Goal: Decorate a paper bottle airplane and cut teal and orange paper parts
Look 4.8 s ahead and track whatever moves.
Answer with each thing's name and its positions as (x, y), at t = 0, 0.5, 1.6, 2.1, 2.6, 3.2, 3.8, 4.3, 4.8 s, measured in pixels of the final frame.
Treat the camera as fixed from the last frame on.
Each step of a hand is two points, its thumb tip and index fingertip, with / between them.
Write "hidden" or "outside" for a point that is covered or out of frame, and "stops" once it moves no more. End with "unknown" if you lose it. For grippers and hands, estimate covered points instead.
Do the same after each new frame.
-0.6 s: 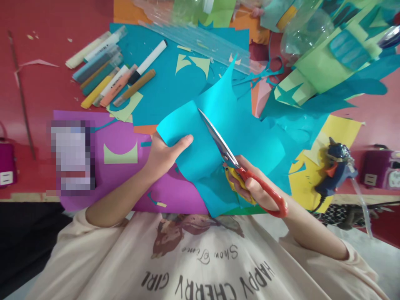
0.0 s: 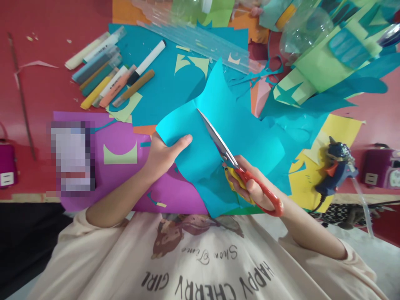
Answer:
red and yellow handled scissors: (235, 167) (235, 167) (234, 165) hidden hidden (278, 126) (275, 123) (255, 103) (245, 96)
large teal paper sheet: (226, 140) (226, 140) (229, 138) (230, 131) (232, 134) (232, 134) (228, 130) (221, 123) (214, 124)
narrow teal paper strip: hidden hidden hidden (192, 153) (166, 152) (167, 160) (171, 169) stops
left hand: (193, 135)/(187, 129) (194, 137)/(188, 127) (197, 139)/(189, 123) (196, 136)/(188, 119) (153, 111)/(147, 101) (181, 129)/(188, 129) (181, 139)/(187, 138) (167, 142)/(168, 144) (155, 135)/(158, 141)

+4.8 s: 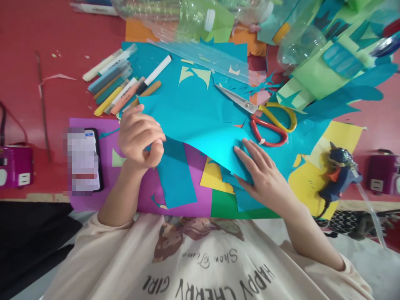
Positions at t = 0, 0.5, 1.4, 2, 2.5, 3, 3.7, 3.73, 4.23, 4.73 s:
large teal paper sheet: (216, 129) (233, 121) (245, 121) (235, 128) (229, 133) (229, 135) (230, 139) (231, 138) (242, 129) (244, 128)
clear plastic bottle with white cap: (246, 9) (246, 9) (246, 9) (246, 9) outside outside (215, 129) (214, 128) (212, 109) (213, 111)
left hand: (161, 140)/(163, 145) (161, 130)/(152, 125) (157, 109)/(167, 105) (186, 126)/(188, 122) (184, 125)/(177, 126) unknown
right hand: (235, 176)/(230, 149) (282, 168)/(281, 141) (245, 146)/(237, 129) (214, 152)/(209, 150) outside (227, 11)/outside (226, 140)/(229, 111) (224, 142)/(228, 111) (221, 135)/(223, 101) (218, 143)/(224, 105)

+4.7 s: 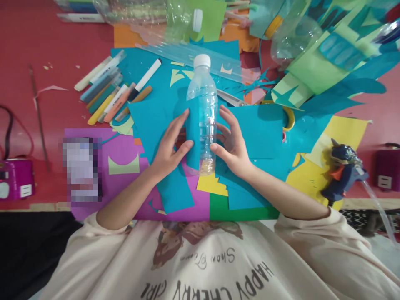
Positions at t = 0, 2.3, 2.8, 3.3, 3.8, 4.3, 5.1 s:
large teal paper sheet: (238, 132) (229, 132) (230, 133) (229, 133) (233, 130) (234, 133) (235, 137)
clear plastic bottle with white cap: (202, 118) (198, 125) (199, 124) (199, 125) (195, 124) (195, 121) (196, 114)
left hand: (191, 147)/(189, 111) (199, 156)/(207, 127) (198, 157)/(205, 126) (198, 158)/(204, 125) (200, 159)/(193, 116) stops

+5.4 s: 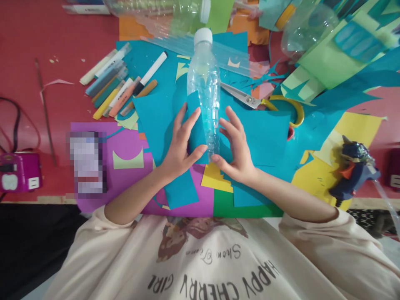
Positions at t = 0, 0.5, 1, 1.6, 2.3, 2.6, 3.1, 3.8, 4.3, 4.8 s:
large teal paper sheet: (244, 136) (245, 136) (242, 133) (241, 130) (233, 133) (224, 136) (220, 138) (213, 139) (207, 139) (202, 143)
clear plastic bottle with white cap: (204, 98) (207, 94) (205, 102) (203, 109) (202, 108) (199, 107) (197, 109) (194, 113) stops
left hand: (204, 155)/(199, 111) (206, 157)/(201, 113) (208, 156)/(205, 113) (212, 154)/(210, 116) (207, 146)/(205, 111) (196, 129)/(188, 104) (196, 129)/(201, 121) (192, 127)/(203, 125) (189, 124)/(197, 124) (187, 130)/(196, 121)
right hand: (213, 157)/(213, 117) (215, 147)/(218, 107) (212, 150)/(214, 112) (210, 154)/(213, 117) (209, 156)/(201, 132) (210, 161)/(200, 137) (206, 168)/(197, 141) (206, 170)/(196, 144) (207, 171)/(199, 141) (204, 176)/(197, 134)

